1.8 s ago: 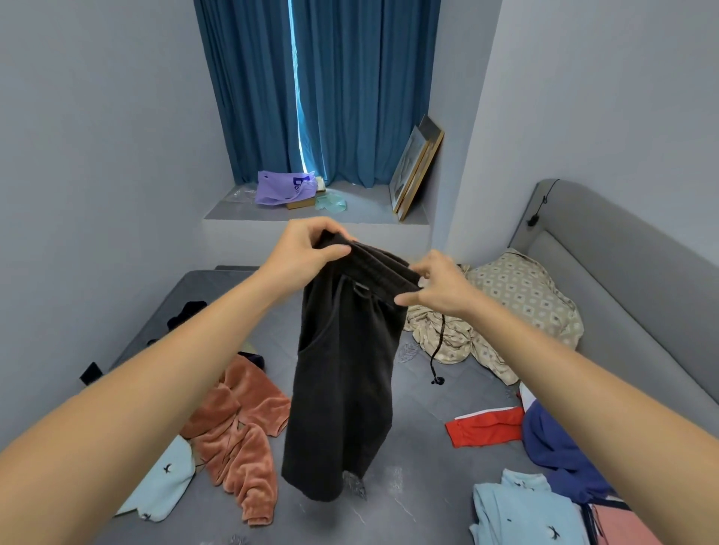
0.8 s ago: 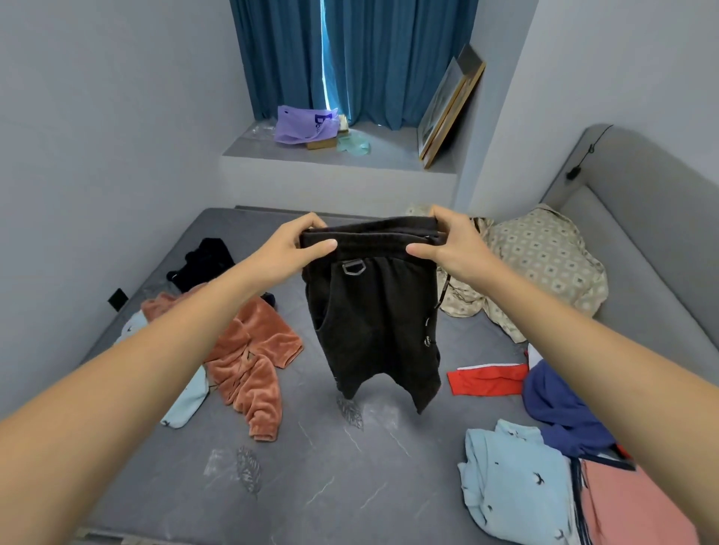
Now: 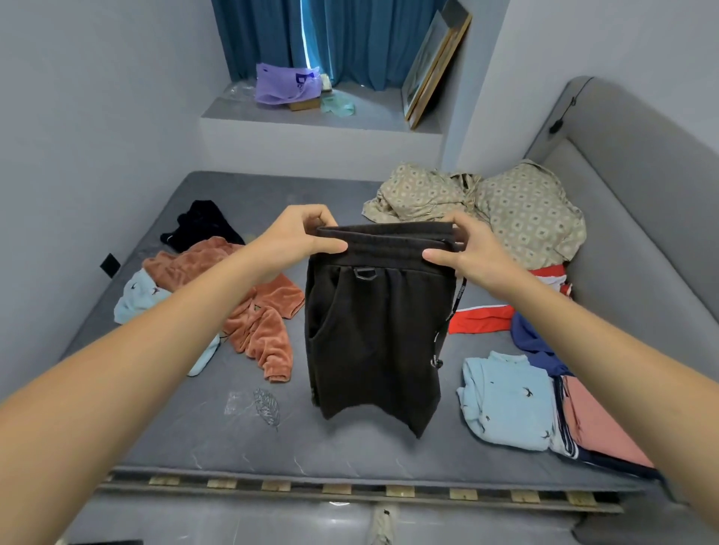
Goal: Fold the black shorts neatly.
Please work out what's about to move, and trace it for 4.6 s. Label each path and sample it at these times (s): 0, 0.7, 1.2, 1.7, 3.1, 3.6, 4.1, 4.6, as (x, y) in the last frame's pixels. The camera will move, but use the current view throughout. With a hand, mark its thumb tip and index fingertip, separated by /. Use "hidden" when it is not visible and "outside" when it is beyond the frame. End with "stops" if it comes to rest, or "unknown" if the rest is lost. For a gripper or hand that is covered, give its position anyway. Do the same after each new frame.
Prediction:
black shorts with yellow print: (376, 320) (375, 381) (373, 386) (375, 372) (378, 336) (377, 340) (375, 334) (397, 403)
left hand: (345, 247)/(332, 238) (362, 297)/(357, 290) (361, 370)/(348, 348) (342, 417)/(332, 410) (367, 312)/(364, 296) (363, 321)/(347, 304) (361, 317)/(359, 317) (384, 372)/(380, 367)
right hand: (424, 254)/(437, 239) (395, 302)/(397, 291) (392, 368)/(392, 351) (404, 429)/(419, 418) (393, 312)/(397, 297) (396, 326)/(408, 310) (397, 327)/(408, 321) (427, 387)/(439, 378)

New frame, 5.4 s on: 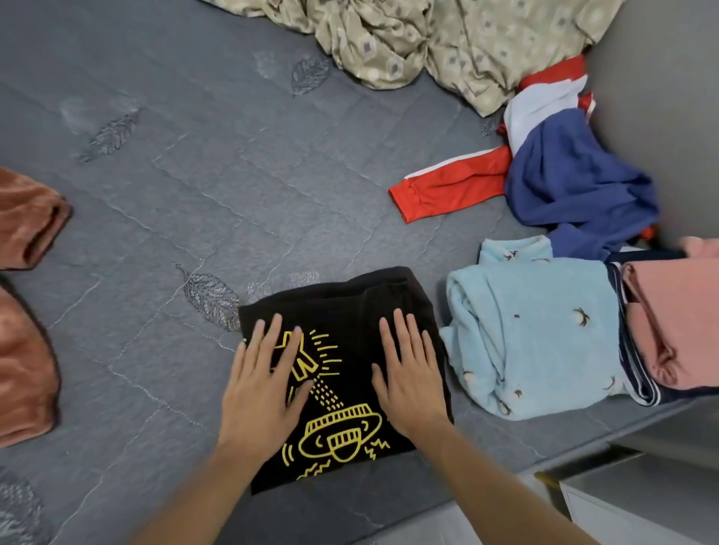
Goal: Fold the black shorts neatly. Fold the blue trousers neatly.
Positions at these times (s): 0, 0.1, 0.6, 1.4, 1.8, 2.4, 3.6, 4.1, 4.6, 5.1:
black shorts with yellow print: (343, 376) (339, 379) (360, 375) stops
blue trousers: (579, 185) (579, 185) (579, 185) (577, 192) (567, 166) (285, 240) (232, 262) (228, 226) (203, 220) (182, 221)
left hand: (310, 376)/(288, 324) (313, 377)/(289, 327) (428, 232)/(422, 190) (577, 165)/(574, 159) (535, 134)/(536, 129) (69, 225)/(73, 242) (105, 222)/(84, 227) (54, 233)/(25, 203) (92, 323)/(78, 326) (66, 334)/(41, 348)
right hand: (377, 361)/(390, 318) (374, 360)/(385, 313) (450, 219)/(457, 174) (625, 188)/(621, 182) (595, 145)/(592, 144) (173, 222)/(196, 232) (248, 179)/(252, 185) (167, 271)/(162, 236) (58, 261)/(5, 231) (94, 255)/(88, 246)

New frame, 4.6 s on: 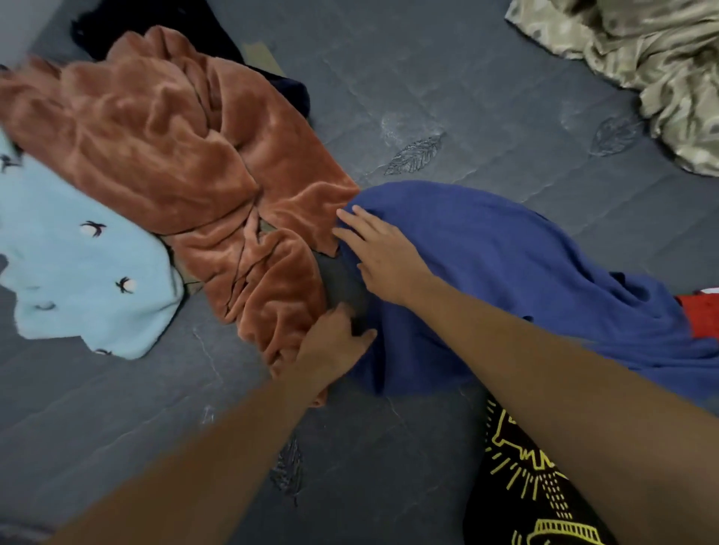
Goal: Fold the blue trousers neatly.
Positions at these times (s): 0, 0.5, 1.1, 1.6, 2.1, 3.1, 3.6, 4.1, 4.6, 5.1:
blue trousers: (494, 275) (473, 273) (497, 276) (466, 298) (601, 255) hidden hidden hidden hidden hidden
left hand: (372, 330)/(354, 323) (354, 332)/(343, 342) (324, 298)/(321, 306) (299, 292)/(303, 297) (267, 114)/(275, 128) unknown
right hand: (364, 267)/(341, 231) (384, 267)/(379, 257) (386, 266)/(380, 260) (404, 269)/(403, 263) (483, 112)/(496, 111) unknown

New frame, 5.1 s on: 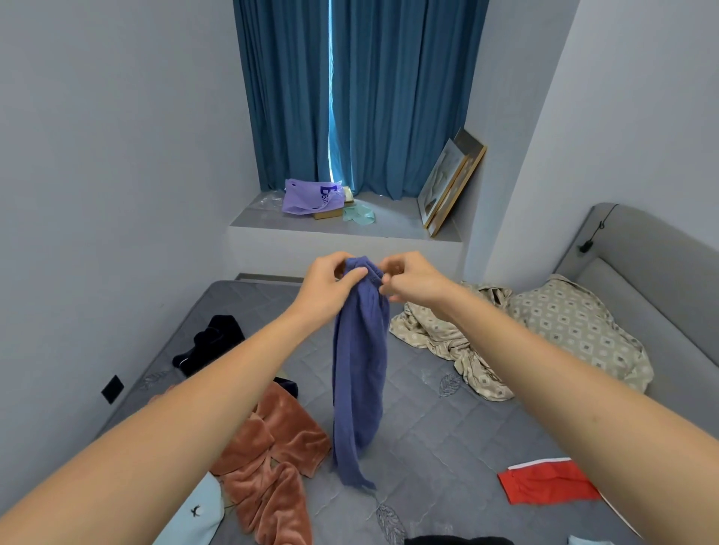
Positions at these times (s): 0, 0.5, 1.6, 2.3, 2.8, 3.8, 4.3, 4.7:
blue trousers: (359, 365) (369, 348) outside outside (363, 520) outside outside outside
left hand: (361, 271)/(361, 274) (341, 232)/(346, 240) (360, 420)/(355, 397) (334, 439)/(337, 434) (342, 430)/(329, 441) (344, 488)/(335, 486) outside outside
right hand: (387, 292)/(376, 286) (400, 267)/(413, 262) (456, 399)/(441, 391) (409, 436)/(400, 429) (372, 429)/(374, 434) (367, 500)/(373, 498) outside outside

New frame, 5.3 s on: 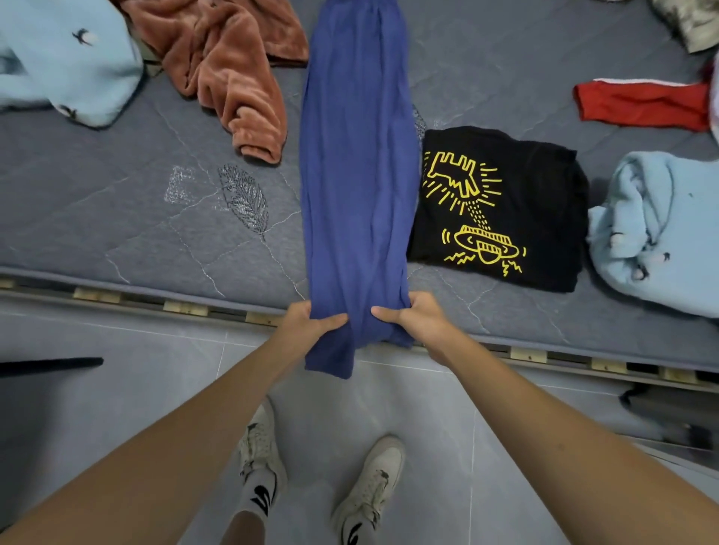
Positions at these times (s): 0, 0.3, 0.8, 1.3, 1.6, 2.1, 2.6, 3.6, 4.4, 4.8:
blue trousers: (357, 180) (358, 200) (361, 188) (361, 135) (354, 120) (357, 110) (355, 112) (357, 92) (355, 30) (357, 45)
left hand: (347, 316)/(342, 306) (340, 327)/(335, 318) (329, 323)/(309, 292) (326, 199)/(332, 204) (316, 121)/(331, 122) outside/(329, 9) (353, 56)/(348, 34) (300, 172)/(318, 131) outside (336, 36)/(305, 7)
right hand: (371, 309)/(379, 304) (387, 318)/(389, 313) (406, 324)/(415, 312) (416, 199)/(407, 195) (394, 121)/(392, 116) (386, 17)/(390, 13) (361, 59)/(360, 32) (410, 157)/(387, 120) (373, 7)/outside (380, 48)/(404, 21)

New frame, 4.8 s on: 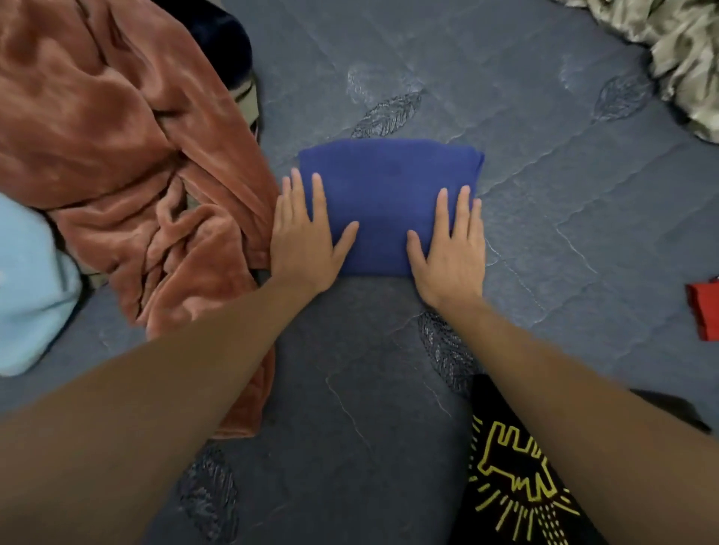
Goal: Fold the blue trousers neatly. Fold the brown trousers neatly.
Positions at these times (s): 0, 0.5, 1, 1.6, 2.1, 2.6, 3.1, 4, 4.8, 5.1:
blue trousers: (382, 208) (385, 207) (552, 327) (613, 531) (580, 504) (607, 478) stops
brown fleece trousers: (129, 152) (129, 152) (129, 152) (129, 152) (129, 152) (129, 152) (129, 152) (140, 155) (223, 260) (235, 256)
left hand: (353, 222)/(312, 179) (356, 218)/(346, 180) (511, 341)/(512, 269) outside/(562, 482) (568, 523)/(576, 461) (509, 494)/(482, 388) (18, 334)/outside (161, 276)/(162, 274) (248, 414)/(260, 395) (267, 389)/(268, 319)
right hand: (414, 233)/(449, 195) (404, 225)/(426, 189) (600, 360)/(612, 300) outside/(717, 527) (600, 506)/(623, 454) (568, 477)/(592, 376) (85, 282)/(113, 189) (214, 251)/(255, 235) (386, 375)/(406, 360) (371, 357)/(394, 310)

